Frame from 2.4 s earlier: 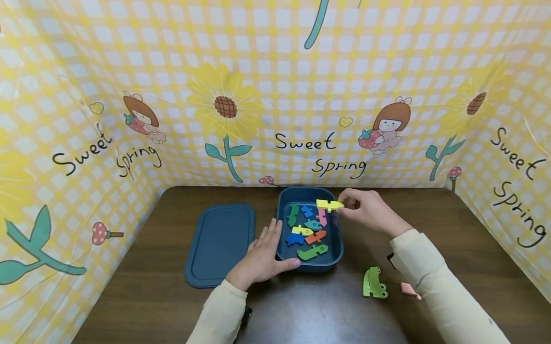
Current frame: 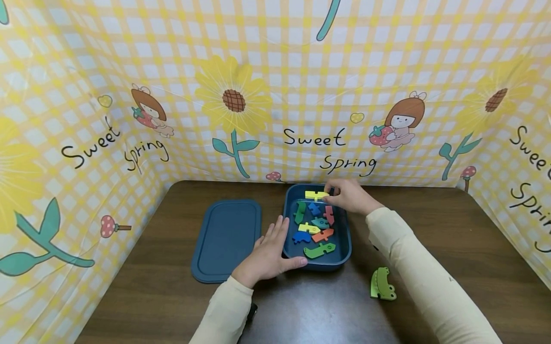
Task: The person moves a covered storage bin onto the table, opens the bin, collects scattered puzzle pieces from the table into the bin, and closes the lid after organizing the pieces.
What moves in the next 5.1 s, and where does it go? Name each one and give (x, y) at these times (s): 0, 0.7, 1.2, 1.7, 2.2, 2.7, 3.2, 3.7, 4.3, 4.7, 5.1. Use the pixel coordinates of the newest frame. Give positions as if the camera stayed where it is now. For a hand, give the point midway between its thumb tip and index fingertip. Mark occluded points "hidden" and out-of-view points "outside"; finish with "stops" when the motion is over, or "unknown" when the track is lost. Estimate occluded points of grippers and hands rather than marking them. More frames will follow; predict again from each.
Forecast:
yellow puzzle piece: (316, 195) (317, 197) (319, 197) (318, 197) (316, 210) stops
right hand: (314, 197) (314, 198) (315, 199) (315, 199) (315, 195) (334, 200) (369, 227) (403, 271) (423, 298) (423, 297) (419, 293)

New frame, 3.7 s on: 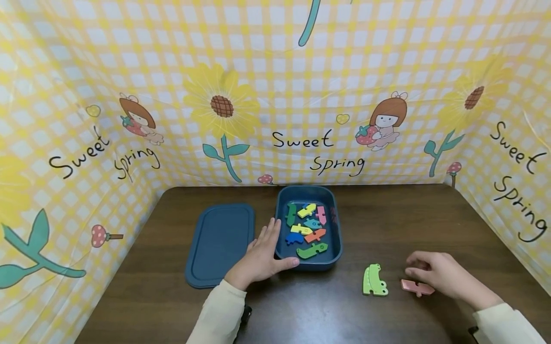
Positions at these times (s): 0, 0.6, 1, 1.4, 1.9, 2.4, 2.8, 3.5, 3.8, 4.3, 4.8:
pink puzzle piece: (417, 288) (418, 288) (417, 287) (413, 285) (402, 275) (397, 268) (389, 262) (374, 249) (367, 246) (358, 239) (347, 233)
right hand: (393, 267) (414, 293) (413, 292) (409, 289) (399, 279) (394, 271) (386, 266) (372, 254) (365, 251) (356, 244) (345, 238)

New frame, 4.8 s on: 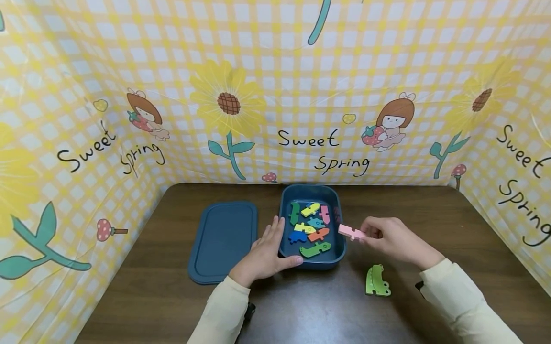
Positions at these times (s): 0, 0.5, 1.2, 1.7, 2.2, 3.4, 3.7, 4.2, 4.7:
pink puzzle piece: (352, 233) (342, 228) (327, 220) (318, 221) (312, 222) (307, 223) (304, 230) stops
right hand: (349, 238) (339, 232) (324, 225) (316, 223) (310, 226) (304, 226) (302, 224) (315, 215) (349, 230)

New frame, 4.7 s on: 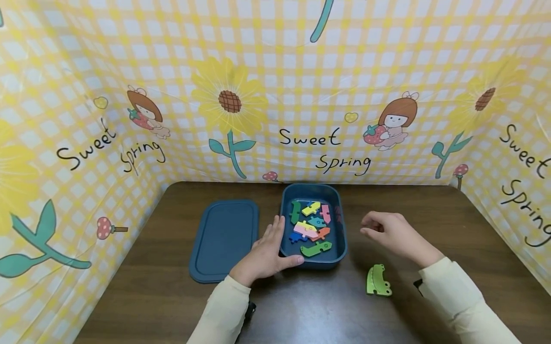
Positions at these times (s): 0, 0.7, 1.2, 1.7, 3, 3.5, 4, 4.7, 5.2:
light green crocodile-head puzzle piece: (377, 282) (377, 282) (377, 282) (376, 279) (370, 271) (367, 262) (367, 252) (359, 240) (350, 235)
right hand: (350, 229) (370, 266) (369, 274) (368, 278) (361, 266) (359, 259) (360, 251) (352, 239) (344, 233)

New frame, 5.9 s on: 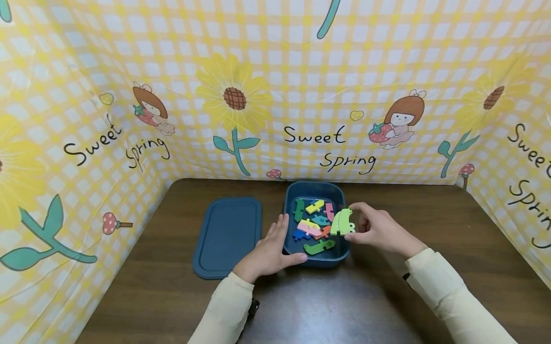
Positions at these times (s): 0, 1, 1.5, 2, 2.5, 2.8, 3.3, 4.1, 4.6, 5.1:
light green crocodile-head puzzle piece: (342, 224) (327, 212) (323, 208) (321, 209) (323, 208) (324, 208) (324, 208) (324, 209) (325, 223) (325, 223)
right hand: (336, 221) (322, 210) (317, 207) (315, 207) (317, 206) (318, 206) (319, 206) (319, 207) (321, 205) (336, 204)

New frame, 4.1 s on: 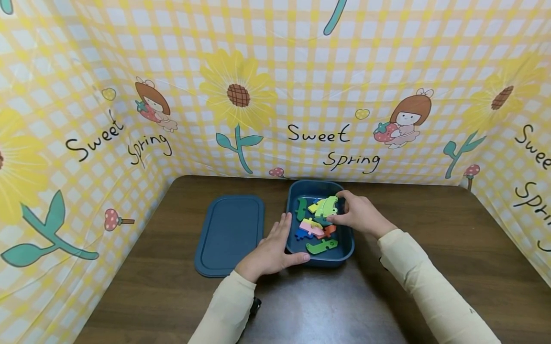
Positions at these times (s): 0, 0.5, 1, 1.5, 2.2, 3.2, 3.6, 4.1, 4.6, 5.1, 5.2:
light green crocodile-head puzzle piece: (326, 208) (328, 223) stops
right hand: (322, 206) (324, 205) (339, 204) (341, 216) (325, 230) (253, 264) (246, 264) (243, 263) (242, 259) (240, 254) (239, 253)

